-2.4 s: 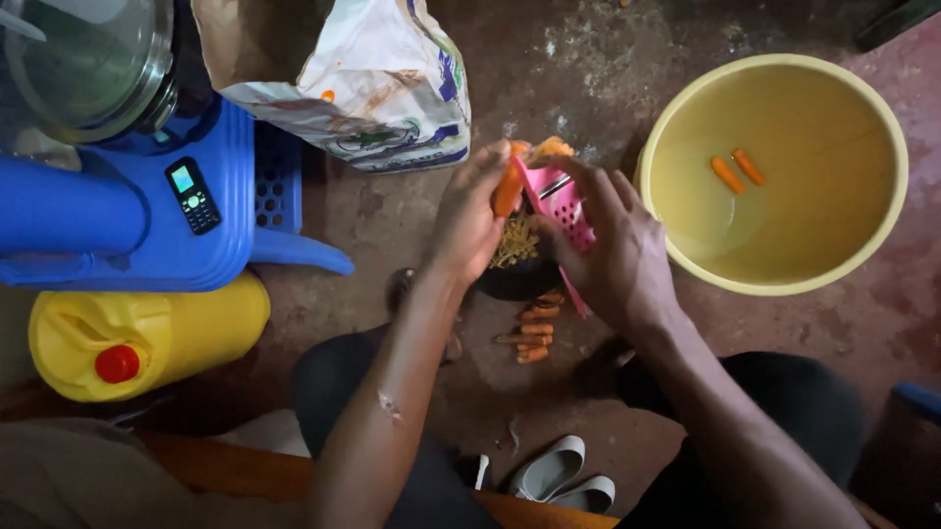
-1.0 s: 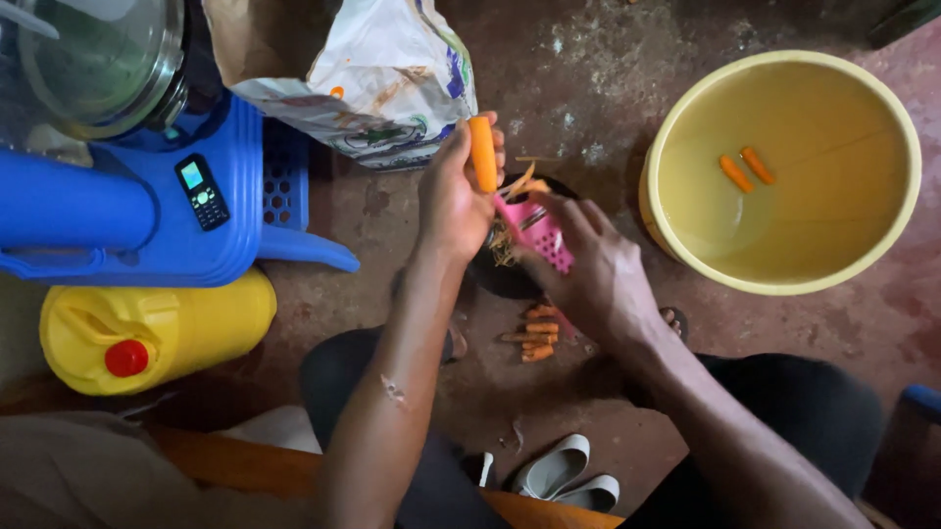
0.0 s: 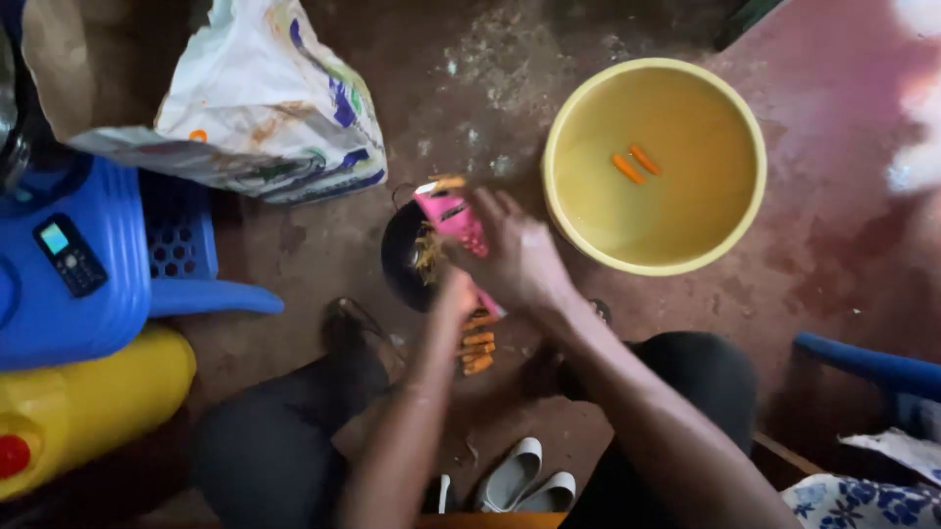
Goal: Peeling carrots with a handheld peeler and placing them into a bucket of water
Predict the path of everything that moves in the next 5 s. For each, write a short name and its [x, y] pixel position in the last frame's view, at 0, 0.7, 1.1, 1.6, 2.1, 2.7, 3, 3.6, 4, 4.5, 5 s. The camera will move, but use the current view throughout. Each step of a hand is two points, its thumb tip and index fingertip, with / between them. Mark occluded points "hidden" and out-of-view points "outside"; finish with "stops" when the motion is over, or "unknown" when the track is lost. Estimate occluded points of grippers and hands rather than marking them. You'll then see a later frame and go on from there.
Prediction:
pink handheld peeler: [457, 229] [451, 220] [458, 223] [471, 222] [446, 239] [434, 241] [436, 244] [431, 236] [408, 284] [446, 235] [421, 247]
thick carrot with a narrow tip: [481, 320] [482, 323] [482, 324] [449, 255] [381, 227] [381, 228] [383, 227] [374, 217] [336, 191] [382, 209] [361, 196]
left hand: [427, 226]/[436, 227] [474, 349]/[462, 323] [496, 322]/[480, 331] [441, 233]/[452, 242] [387, 173]/[415, 206] [382, 176]/[411, 216] [384, 183]/[414, 212] [374, 173]/[404, 191] [318, 151]/[365, 150] [386, 167]/[416, 179] [353, 156]/[389, 160]
right hand: [447, 248]/[456, 199] [436, 231]/[440, 189] [443, 235]/[452, 190] [448, 230]/[454, 174] [428, 252]/[429, 189] [412, 244]/[420, 189] [415, 247]/[421, 198] [406, 246]/[409, 181] [390, 300]/[394, 253] [423, 243]/[427, 181] [411, 263]/[403, 206]

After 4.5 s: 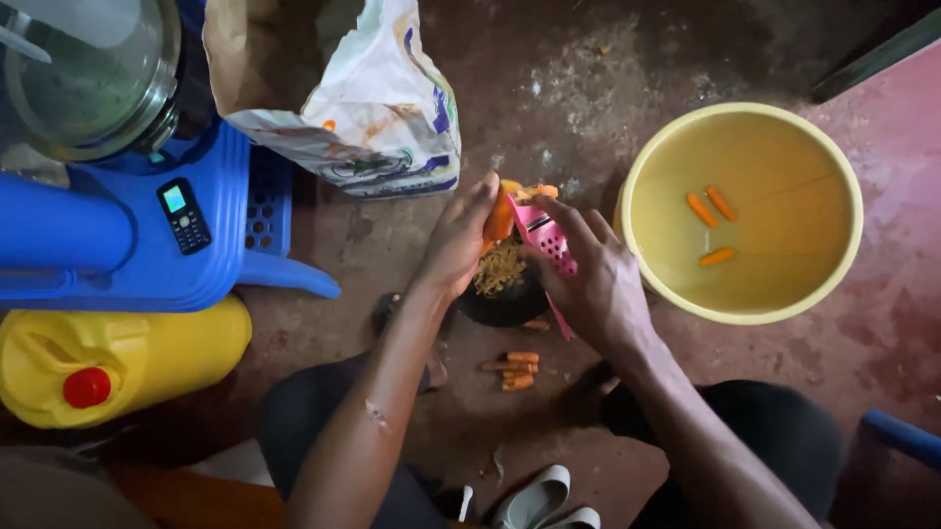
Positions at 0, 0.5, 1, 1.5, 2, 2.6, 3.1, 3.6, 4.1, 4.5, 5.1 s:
pink handheld peeler: [547, 247] [522, 255] [502, 282] [539, 246] [530, 249] [497, 289] [537, 243] [529, 251] [506, 280] [542, 240] [501, 276]
thick carrot with a narrow tip: [500, 215] [481, 199] [472, 195] [492, 222] [484, 205] [464, 185] [493, 212] [478, 201] [468, 190] [494, 220] [448, 184]
left hand: [494, 177]/[517, 192] [463, 164]/[492, 171] [445, 165]/[473, 169] [495, 185]/[513, 190] [480, 168]/[514, 170] [437, 147]/[473, 151] [494, 175]/[511, 178] [463, 164]/[495, 166] [446, 158]/[476, 158] [499, 172]/[521, 173] [427, 150]/[456, 147]
right hand: [524, 252]/[537, 194] [509, 269]/[512, 215] [486, 294]/[490, 249] [518, 253]/[528, 190] [508, 260]/[519, 198] [474, 300]/[481, 251] [514, 247]/[527, 195] [513, 262]/[522, 206] [484, 285]/[493, 235] [518, 244]/[535, 188] [484, 293]/[493, 241]

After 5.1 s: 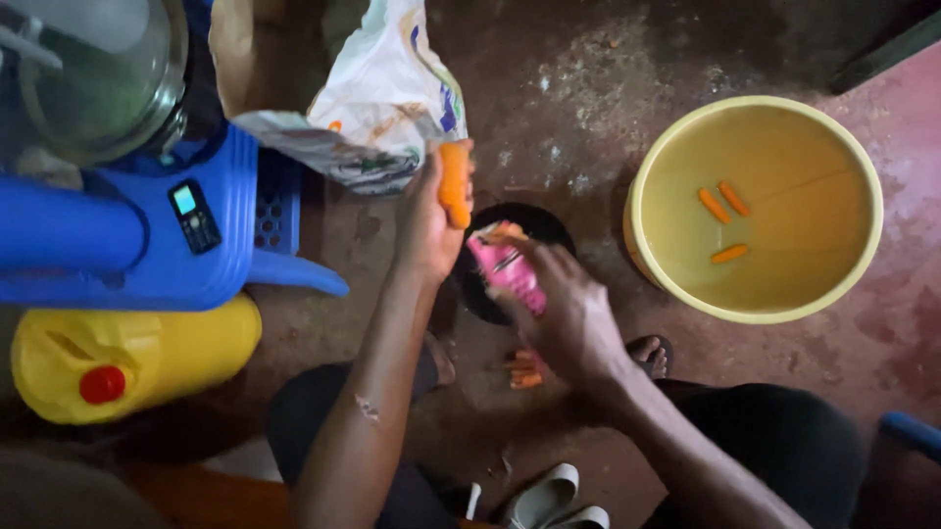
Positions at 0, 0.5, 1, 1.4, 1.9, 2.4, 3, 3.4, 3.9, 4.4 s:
pink handheld peeler: [509, 276] [540, 247] [546, 246] [519, 275] [551, 239] [509, 281] [549, 243] [509, 284] [536, 244] [497, 292]
thick carrot with a narrow tip: [456, 182] [500, 206] [502, 207] [487, 192] [501, 217] [470, 192] [500, 217] [475, 196] [492, 211] [447, 185]
left hand: [435, 147]/[464, 145] [492, 164]/[517, 167] [491, 159]/[523, 167] [471, 157]/[499, 160] [492, 177]/[515, 189] [449, 154]/[478, 157] [499, 182]/[513, 179] [457, 163]/[477, 171] [485, 165]/[514, 177] [422, 148]/[452, 159]
right hand: [492, 293]/[501, 241] [520, 254]/[532, 200] [524, 256]/[539, 196] [496, 284]/[505, 233] [531, 243]/[544, 180] [492, 292]/[497, 246] [522, 247]/[536, 187] [488, 288]/[495, 240] [517, 247]/[531, 191] [475, 301]/[487, 252]

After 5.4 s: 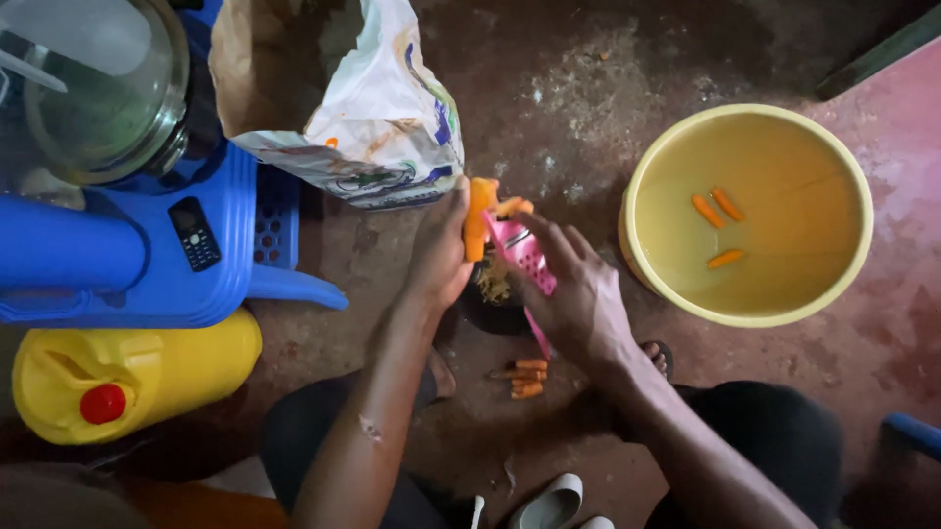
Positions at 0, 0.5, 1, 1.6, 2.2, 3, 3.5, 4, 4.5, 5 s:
pink handheld peeler: [525, 260] [493, 300] [533, 256] [518, 271] [504, 289] [509, 290] [526, 255] [505, 295] [510, 276] [510, 269]
thick carrot with a narrow tip: [478, 217] [462, 209] [487, 230] [476, 213] [466, 203] [481, 202] [489, 219] [458, 189] [479, 199] [476, 202]
left hand: [466, 179]/[498, 180] [442, 173]/[465, 173] [482, 190]/[508, 201] [456, 177]/[491, 176] [436, 171]/[478, 169] [462, 169]/[486, 174] [472, 180]/[503, 179] [427, 159]/[468, 153] [456, 165]/[486, 164] [463, 171]/[472, 167]
right hand: [507, 270]/[517, 212] [470, 306]/[482, 261] [509, 262]/[527, 200] [496, 282]/[503, 221] [483, 301]/[494, 247] [493, 298]/[499, 245] [504, 268]/[516, 208] [482, 304]/[494, 251] [491, 287]/[504, 234] [490, 275]/[507, 219]

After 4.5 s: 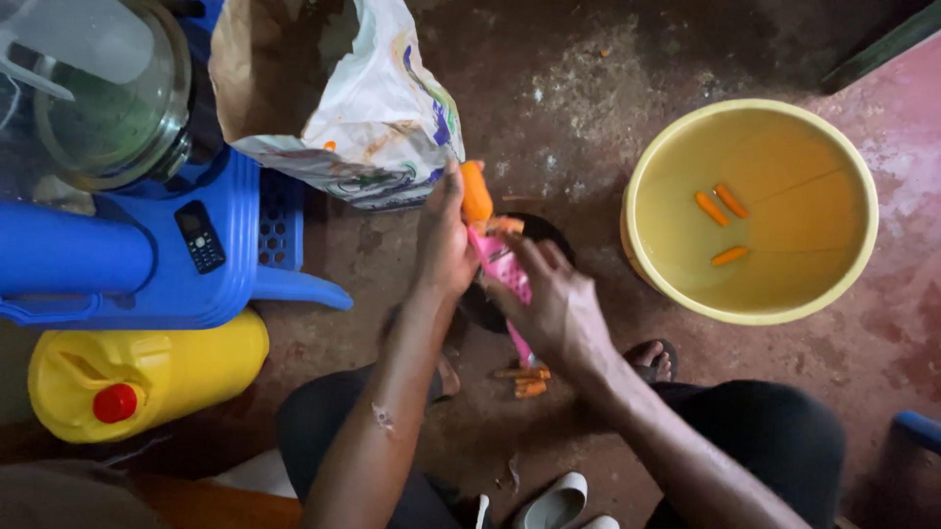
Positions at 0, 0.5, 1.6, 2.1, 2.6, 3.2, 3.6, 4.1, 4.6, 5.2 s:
pink handheld peeler: [506, 273] [505, 266] [501, 274] [496, 282] [495, 288] [498, 287] [521, 269] [547, 245] [553, 247] [544, 254]
thick carrot with a narrow tip: [475, 197] [472, 201] [447, 193] [442, 191] [442, 195] [439, 195] [465, 268] [656, 280] [682, 203] [682, 203]
left hand: [450, 164]/[482, 162] [459, 170]/[469, 166] [412, 162]/[456, 152] [410, 157]/[454, 147] [410, 161]/[450, 155] [409, 158]/[454, 151] [468, 244]/[465, 254] [666, 280]/[627, 275] [611, 339]/[618, 345] [530, 356]/[557, 366]
right hand: [487, 285]/[499, 232] [485, 272]/[502, 217] [480, 291]/[495, 233] [475, 296]/[488, 239] [475, 303]/[486, 248] [481, 300]/[491, 245] [515, 274]/[522, 240] [535, 250]/[545, 213] [536, 252]/[546, 215] [537, 264]/[539, 231]

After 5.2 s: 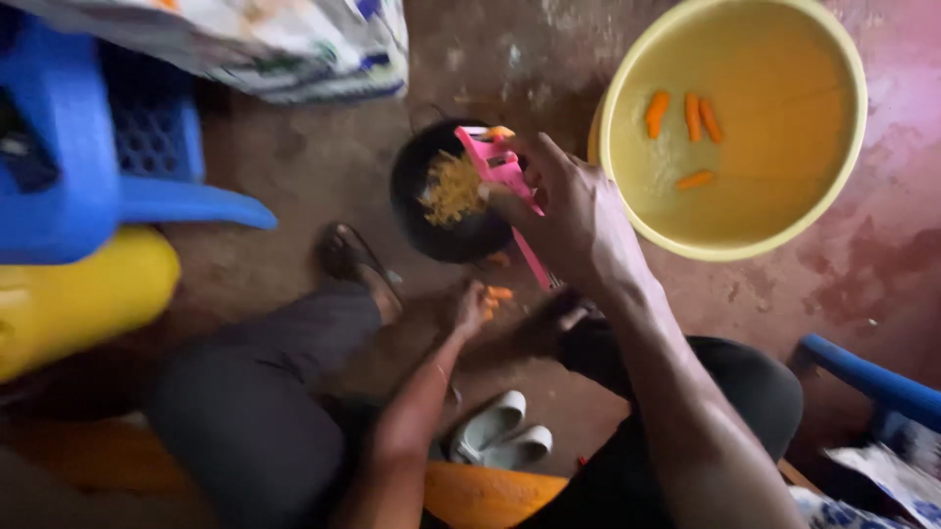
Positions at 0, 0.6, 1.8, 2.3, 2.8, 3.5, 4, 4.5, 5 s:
pink handheld peeler: [503, 182] [513, 204] [443, 254] [515, 171] [468, 203] [496, 167] [484, 174] [446, 242] [500, 159]
long thin carrot: [487, 303] [422, 193] [374, 91] [450, 142] [419, 130] [431, 146] [435, 166] [378, 87] [444, 157]
left hand: [479, 282]/[507, 291] [407, 127]/[447, 182] [346, 21]/[377, 19] [437, 81]/[465, 94] [396, 54]/[423, 65] [423, 84]/[446, 95] [438, 89]/[449, 104] [348, 18]/[393, 22] [444, 87]/[452, 97]
right hand: [494, 195]/[499, 149] [489, 212]/[510, 142] [421, 263]/[423, 193] [478, 173]/[507, 80] [425, 203]/[446, 135] [457, 175]/[493, 82] [449, 173]/[478, 97] [408, 256]/[428, 163] [464, 160]/[498, 71]

